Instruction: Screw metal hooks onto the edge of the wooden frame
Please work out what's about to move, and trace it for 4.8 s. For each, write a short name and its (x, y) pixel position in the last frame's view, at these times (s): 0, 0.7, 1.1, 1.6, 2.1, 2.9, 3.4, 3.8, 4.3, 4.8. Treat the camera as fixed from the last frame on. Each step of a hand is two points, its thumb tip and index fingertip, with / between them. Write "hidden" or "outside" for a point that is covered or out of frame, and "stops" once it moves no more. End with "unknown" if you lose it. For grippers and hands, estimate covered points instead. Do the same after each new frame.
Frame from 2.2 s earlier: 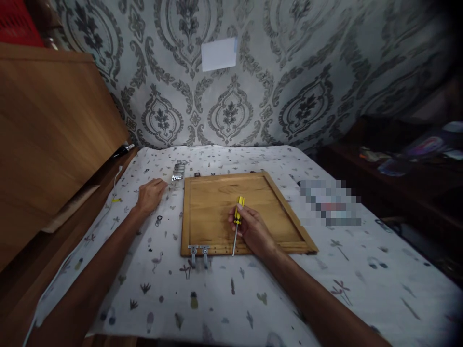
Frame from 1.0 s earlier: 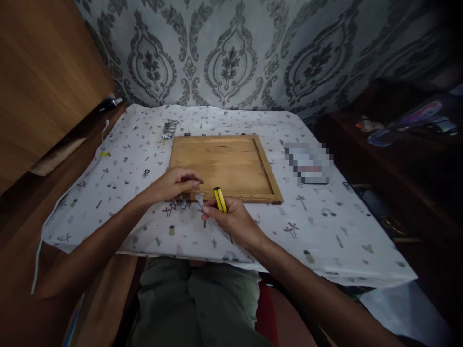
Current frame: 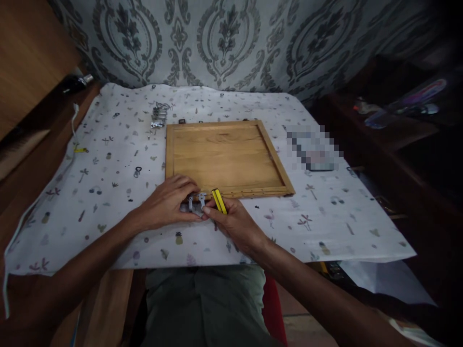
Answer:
yellow and black screwdriver: (221, 206) (220, 204) (231, 205) (235, 196) (258, 172) (238, 182) (236, 188) (235, 187) (239, 184) (239, 185)
left hand: (207, 219)/(200, 195) (208, 210)/(201, 197) (206, 211)/(202, 196) (207, 210)/(203, 196) (205, 207)/(202, 195) stops
right hand: (200, 208)/(207, 211) (200, 207)/(205, 212) (210, 203)/(211, 209) (218, 192)/(214, 198) (263, 158)/(238, 173) (226, 176)/(223, 187) (223, 183)/(220, 193) (221, 182)/(219, 194) (227, 177)/(224, 190) (227, 179)/(224, 192)

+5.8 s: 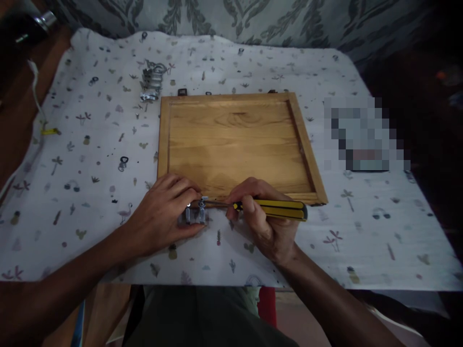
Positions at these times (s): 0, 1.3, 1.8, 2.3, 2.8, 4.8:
yellow and black screwdriver: (259, 207) (258, 206) (257, 206) (257, 206) (256, 208) (247, 214)
left hand: (204, 220)/(201, 203) (206, 223)/(196, 201) (206, 222)/(195, 202) (198, 230)/(198, 198) (187, 225)/(188, 206) unknown
right hand: (237, 197)/(231, 209) (237, 196)/(232, 210) (237, 195)/(233, 210) (237, 195)/(232, 210) (236, 196)/(232, 209) (225, 211)/(231, 218)

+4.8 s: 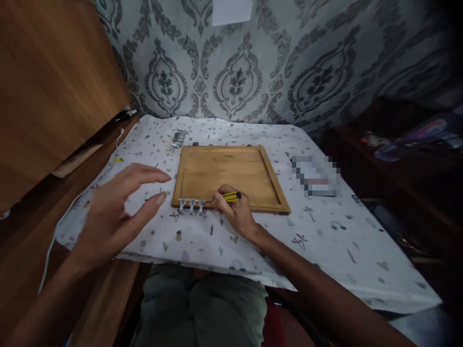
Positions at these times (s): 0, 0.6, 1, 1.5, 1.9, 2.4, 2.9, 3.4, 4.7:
left hand: (156, 195)/(162, 184) (191, 220)/(190, 197) (201, 220)/(198, 198) (206, 219)/(201, 202) (207, 217)/(201, 203) (204, 212)/(200, 189) (170, 173)/(171, 170) (148, 153)/(151, 153) (189, 180)/(189, 180)
right hand: (214, 193)/(218, 203) (217, 193)/(219, 203) (217, 191)/(219, 202) stops

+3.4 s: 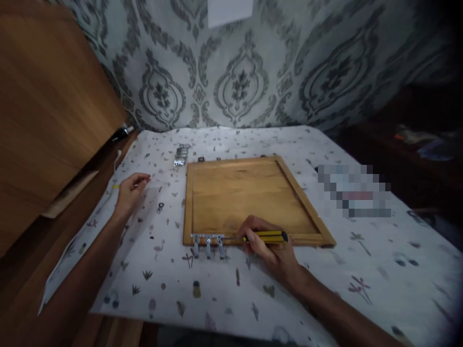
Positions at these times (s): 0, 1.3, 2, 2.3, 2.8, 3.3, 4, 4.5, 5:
yellow and black screwdriver: (258, 237) (259, 240) (261, 240) (261, 241) (261, 243) (262, 244) (260, 243) (259, 242) (254, 224)
left hand: (147, 180)/(151, 178) (200, 213)/(199, 212) (218, 234)/(220, 238) (220, 234)/(220, 242) (220, 236)/(219, 242) (216, 232)/(219, 232) (227, 259)/(219, 238) (228, 262)/(217, 240) (227, 261)/(217, 242)
right hand: (244, 228)/(247, 244) (242, 231)/(244, 244) (243, 232)/(245, 243) (243, 232)/(245, 245) (244, 234)/(246, 245) (244, 235)/(246, 246) (243, 235)/(246, 246) (243, 233)/(244, 245) (240, 215)/(242, 230)

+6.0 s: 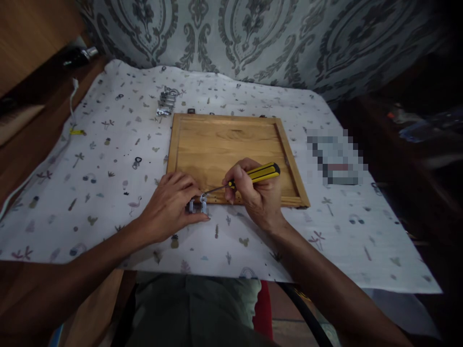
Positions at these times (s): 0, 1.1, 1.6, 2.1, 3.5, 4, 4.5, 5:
yellow and black screwdriver: (244, 179) (224, 177) (220, 175) (213, 177) (213, 177) (213, 180) (241, 163) (215, 173)
right hand: (232, 166)/(231, 189) (206, 179)/(214, 183) (201, 182)/(212, 172) (203, 182)/(209, 178) (207, 177)/(213, 169) (204, 181)/(217, 174) (231, 148)/(241, 161) (203, 162)/(203, 159)

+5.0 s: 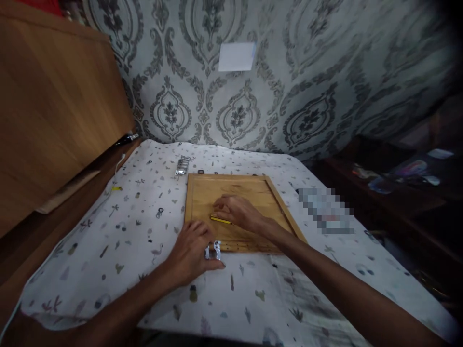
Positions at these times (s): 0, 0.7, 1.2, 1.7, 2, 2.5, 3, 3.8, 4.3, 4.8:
right hand: (213, 212)/(213, 209) (170, 178)/(172, 175) (211, 194)/(217, 196) (223, 245)/(220, 242) (220, 243)/(224, 246) (220, 248)/(218, 247) (221, 249)/(217, 253) (221, 250)/(216, 253) (221, 248)/(214, 249) (221, 247)/(217, 249)

